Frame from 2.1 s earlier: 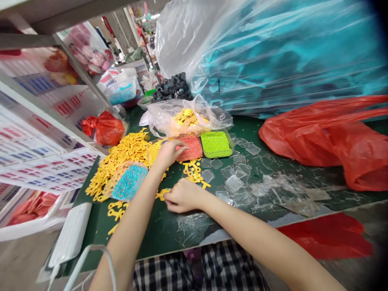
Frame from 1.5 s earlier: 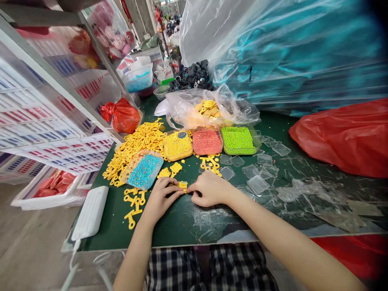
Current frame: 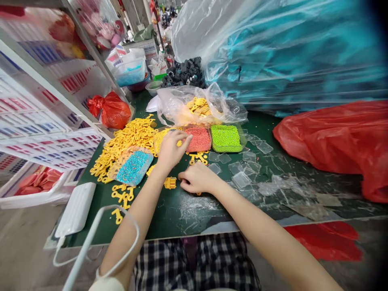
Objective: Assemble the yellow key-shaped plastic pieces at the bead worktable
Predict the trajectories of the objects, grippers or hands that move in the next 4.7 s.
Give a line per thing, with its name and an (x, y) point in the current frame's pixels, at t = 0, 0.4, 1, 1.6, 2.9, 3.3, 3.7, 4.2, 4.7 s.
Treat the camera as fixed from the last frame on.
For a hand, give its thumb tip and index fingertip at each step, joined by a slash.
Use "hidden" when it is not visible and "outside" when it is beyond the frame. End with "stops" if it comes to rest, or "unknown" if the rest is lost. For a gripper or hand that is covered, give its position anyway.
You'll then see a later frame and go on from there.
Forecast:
left hand: (191, 140)/(191, 141) (171, 172)/(172, 172) (163, 180)/(165, 180) (170, 190)/(175, 188) (167, 190)/(172, 189) (165, 186)/(167, 185) (170, 188)/(169, 186) (172, 189)/(170, 187) (173, 189)/(169, 189)
right hand: (183, 181)/(186, 184) (173, 193)/(175, 178) (174, 190)/(175, 182) stops

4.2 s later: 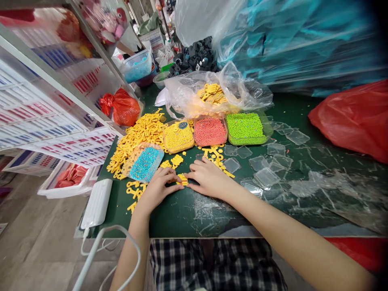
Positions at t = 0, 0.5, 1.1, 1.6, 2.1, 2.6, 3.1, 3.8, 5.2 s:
yellow key-shaped plastic piece: (182, 180) (182, 180) (182, 180) (181, 180) (174, 178) (182, 179) stops
left hand: (184, 186)/(182, 183) (185, 186)/(181, 185) (185, 186)/(181, 186) (181, 181)/(176, 183) (184, 176)/(185, 172) (180, 180)/(180, 182) (178, 179)/(178, 182) (173, 172)/(175, 172) (254, 138)/(255, 133)
right hand: (188, 185)/(186, 179) (187, 184)/(186, 178) (187, 184)/(185, 179) (184, 180)/(187, 180) (192, 160)/(177, 168) (202, 157)/(185, 160) (201, 157)/(184, 161) (208, 146)/(190, 149) (270, 121)/(262, 123)

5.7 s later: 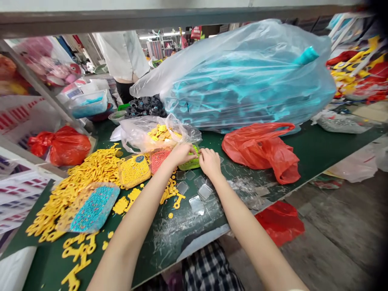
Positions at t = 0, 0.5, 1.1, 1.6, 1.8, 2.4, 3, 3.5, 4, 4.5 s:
yellow key-shaped plastic piece: (143, 215) (143, 215) (141, 215) (136, 216) (134, 217) (125, 224) stops
clear square plastic cover: hidden hidden hidden hidden hidden hidden (201, 194) (180, 197) (174, 193) (136, 201)
left hand: (197, 156)/(196, 158) (132, 211)/(134, 212) (139, 216)/(140, 216) (128, 214)/(133, 213) (128, 213)/(133, 213) (166, 187)/(166, 193) (192, 180)/(195, 177) (182, 207)/(182, 189) (161, 217)/(153, 202) (139, 215)/(136, 195)
right hand: (201, 154)/(198, 155) (170, 181)/(169, 180) (145, 218)/(143, 211) (144, 221)/(145, 212) (145, 217)/(144, 209) (209, 178)/(207, 176) (203, 194)/(204, 189) (178, 194)/(180, 193) (171, 198)/(175, 191) (138, 202)/(145, 207)

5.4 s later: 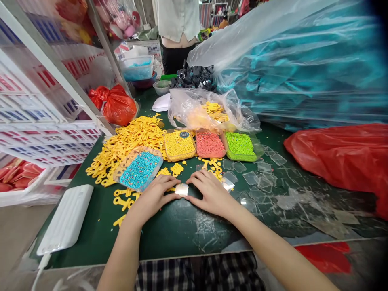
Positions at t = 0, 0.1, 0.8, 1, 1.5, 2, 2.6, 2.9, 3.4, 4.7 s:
yellow key-shaped plastic piece: hidden hidden hidden hidden hidden (197, 190) (203, 188) (203, 180) (205, 175) (188, 192)
left hand: (181, 194)/(184, 184) (180, 194)/(184, 184) (180, 196)/(183, 184) (181, 195)/(181, 184) (186, 195)/(188, 180) (179, 190)/(184, 185) (176, 183)/(179, 178) (176, 178)/(178, 176) (178, 180)/(179, 175) (185, 184)/(183, 182)
right hand: (185, 197)/(185, 186) (185, 196)/(185, 186) (186, 196)/(186, 188) (184, 196)/(185, 189) (187, 187)/(187, 181) (211, 106)/(211, 102) (202, 193)/(199, 185) (200, 187)/(197, 176) (203, 177)/(202, 177) (195, 193)/(194, 193)

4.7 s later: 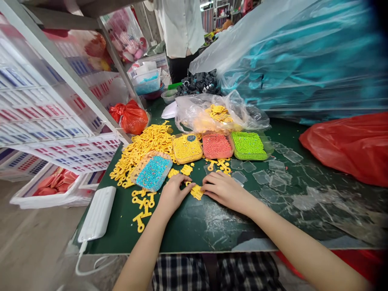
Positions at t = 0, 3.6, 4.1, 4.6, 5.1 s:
clear tray of blue beads: (153, 172) (163, 159) (183, 166) (198, 173) (199, 176)
left hand: (194, 184)/(192, 183) (168, 176)/(176, 172) (182, 184)/(192, 182) (197, 183)/(201, 178) (189, 180)/(198, 188)
right hand: (203, 192)/(203, 193) (130, 271)/(135, 262) (199, 176)/(197, 164) (210, 158)/(207, 154) (209, 159)/(208, 159)

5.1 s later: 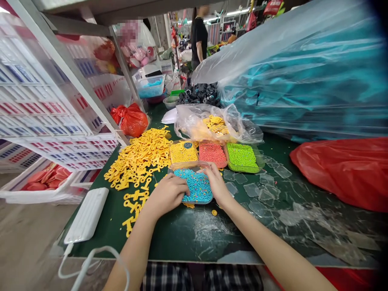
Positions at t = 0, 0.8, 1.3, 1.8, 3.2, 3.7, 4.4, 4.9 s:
clear tray of blue beads: (192, 184) (190, 190) (189, 188) (184, 187) (183, 192) (183, 195) stops
left hand: (182, 188)/(190, 196) (194, 194)/(202, 200) (177, 180)/(184, 185) (166, 166)/(170, 165) (164, 165)/(169, 167) (187, 192)/(188, 193) (184, 190)/(186, 185) (174, 182)/(173, 182)
right hand: (202, 168)/(202, 168) (199, 174)/(198, 173) (201, 172)/(199, 169) (195, 174)/(197, 173) (197, 177)/(197, 178) (194, 179)/(194, 178) (191, 181)/(193, 182) (192, 180)/(193, 181)

